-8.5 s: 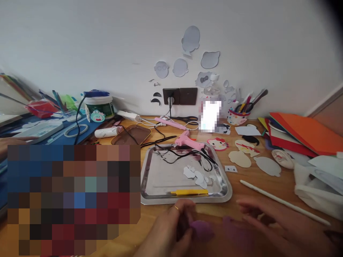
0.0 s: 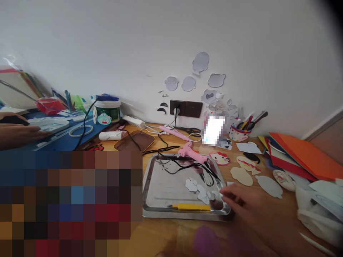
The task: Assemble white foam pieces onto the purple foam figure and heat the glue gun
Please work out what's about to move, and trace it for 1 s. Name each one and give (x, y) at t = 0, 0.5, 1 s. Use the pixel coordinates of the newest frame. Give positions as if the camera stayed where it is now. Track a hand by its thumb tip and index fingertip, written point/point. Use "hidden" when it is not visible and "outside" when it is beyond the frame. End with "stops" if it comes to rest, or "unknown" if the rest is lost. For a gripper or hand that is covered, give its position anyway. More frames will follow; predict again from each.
right hand: (226, 195)/(219, 196) (203, 190)/(201, 190) (205, 190)/(201, 191)

